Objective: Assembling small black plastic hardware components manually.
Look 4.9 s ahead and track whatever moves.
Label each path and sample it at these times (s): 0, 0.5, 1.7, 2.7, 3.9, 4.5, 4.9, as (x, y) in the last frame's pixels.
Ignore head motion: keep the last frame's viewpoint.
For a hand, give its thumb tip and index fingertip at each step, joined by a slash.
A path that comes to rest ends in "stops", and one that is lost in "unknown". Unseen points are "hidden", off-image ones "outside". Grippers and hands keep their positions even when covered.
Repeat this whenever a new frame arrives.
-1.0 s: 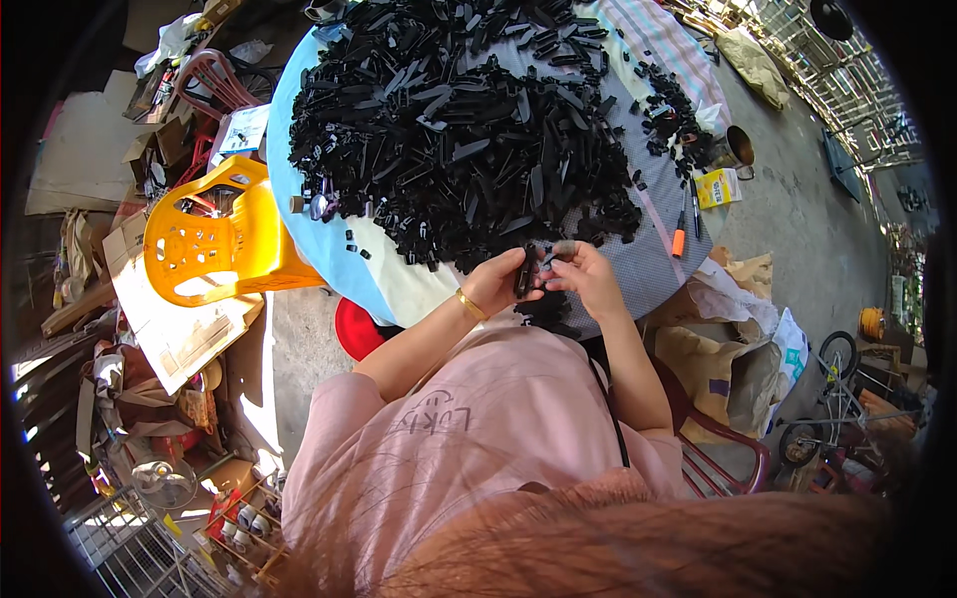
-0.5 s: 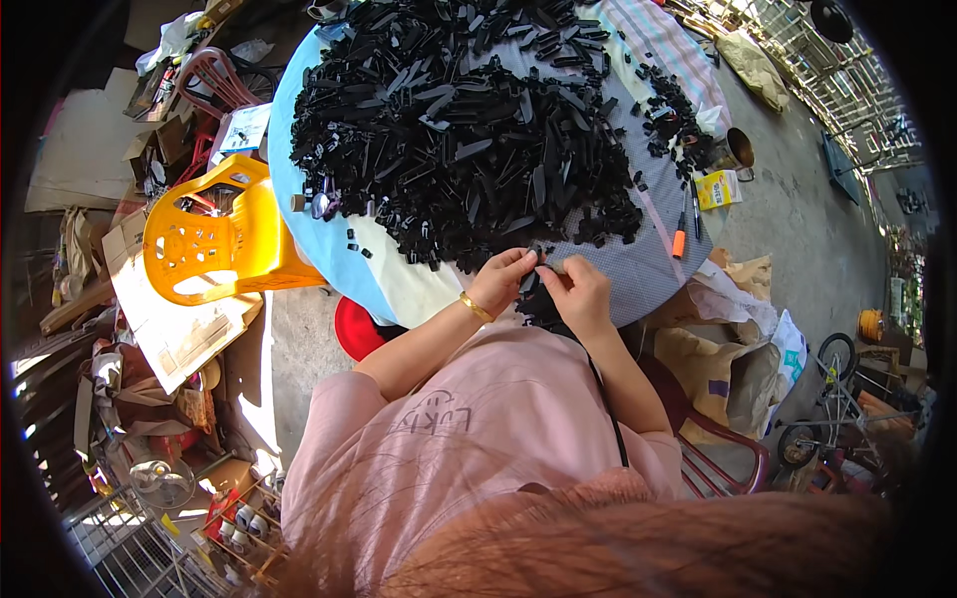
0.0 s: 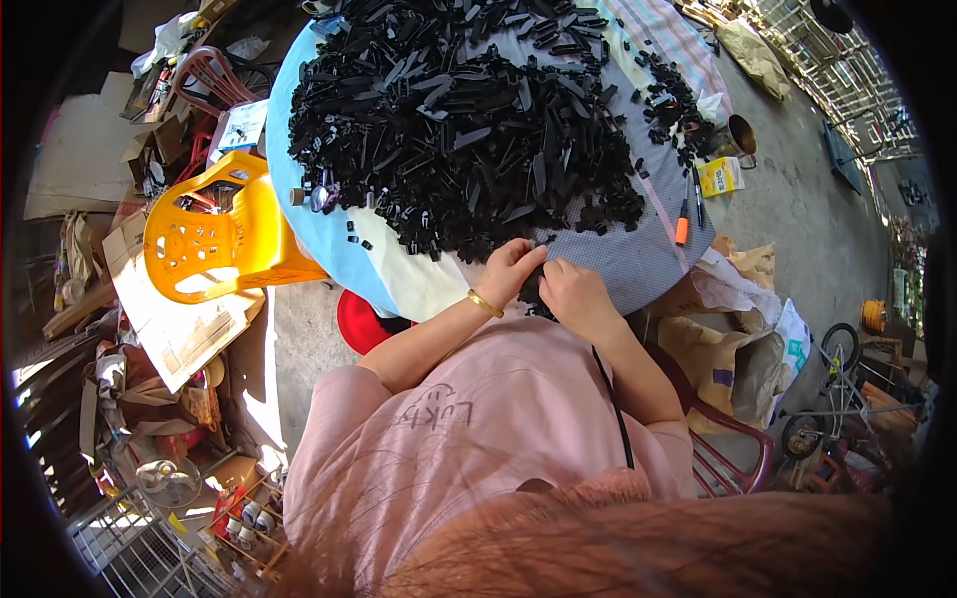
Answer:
stack of assembled black plastic parts: (534, 293) (544, 292) (510, 330) hidden hidden hidden hidden
open sack holding black parts: hidden hidden hidden hidden (587, 337) (632, 327) (676, 305)
left hand: (540, 249)/(538, 257) (543, 236)/(540, 235) (522, 334)/(501, 289) (406, 335)/(399, 332) (528, 307)/(521, 309) (593, 319)/(582, 322) (635, 306)/(623, 311)
right hand: (543, 282)/(552, 280) (548, 311)/(555, 286) (531, 330)/(523, 293) (568, 321)/(563, 308) (613, 316)/(627, 319) (660, 296)/(666, 288) (701, 293)/(700, 295)

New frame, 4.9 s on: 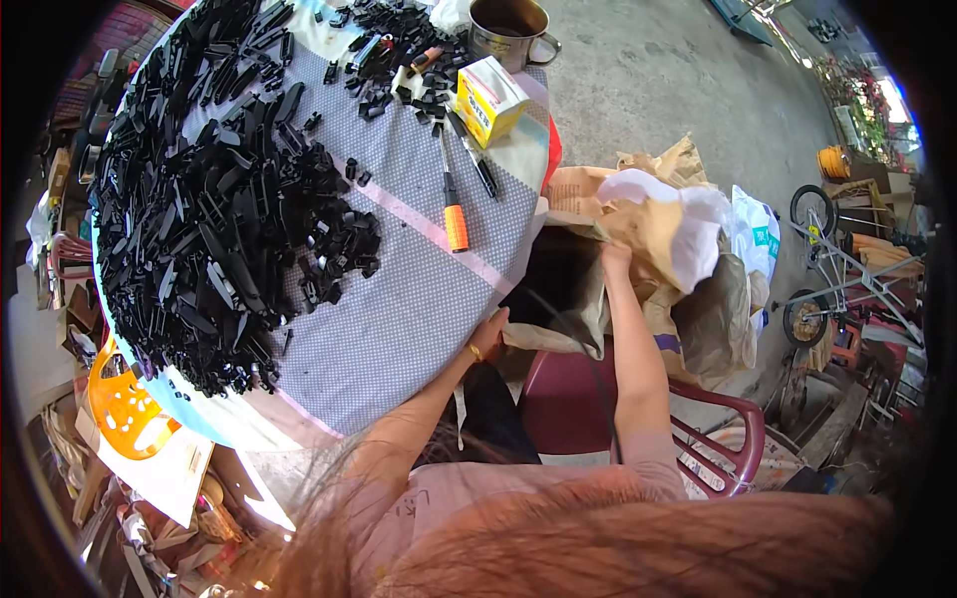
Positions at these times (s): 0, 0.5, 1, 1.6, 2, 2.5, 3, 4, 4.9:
open sack holding black parts: (556, 284) (536, 282) (536, 278) (554, 276) (556, 268) (578, 245) (582, 200) stops
torn brown sack with white lining: (658, 224) (658, 224) (637, 217) (657, 114) (629, 123) stops
flat brown paper sack: (668, 163) (668, 163) (668, 163) (668, 163) (668, 163) (668, 163) (668, 163) (668, 163) (678, 185)
left hand: (503, 308)/(495, 317) (474, 312)/(463, 328) (480, 319)/(464, 317) (497, 332)/(483, 339) (500, 322)/(482, 316) (548, 295)/(534, 315) (553, 325)/(542, 317) (553, 243)/(564, 216) (496, 248)/(485, 233)
right hand: (597, 244)/(596, 247) (665, 273)/(691, 267) (659, 227)/(660, 232) (704, 72)/(703, 76) (598, 215)/(628, 177) (615, 221)/(618, 225) (572, 221)/(571, 205) (684, 235)/(680, 236) (645, 215)/(645, 210)

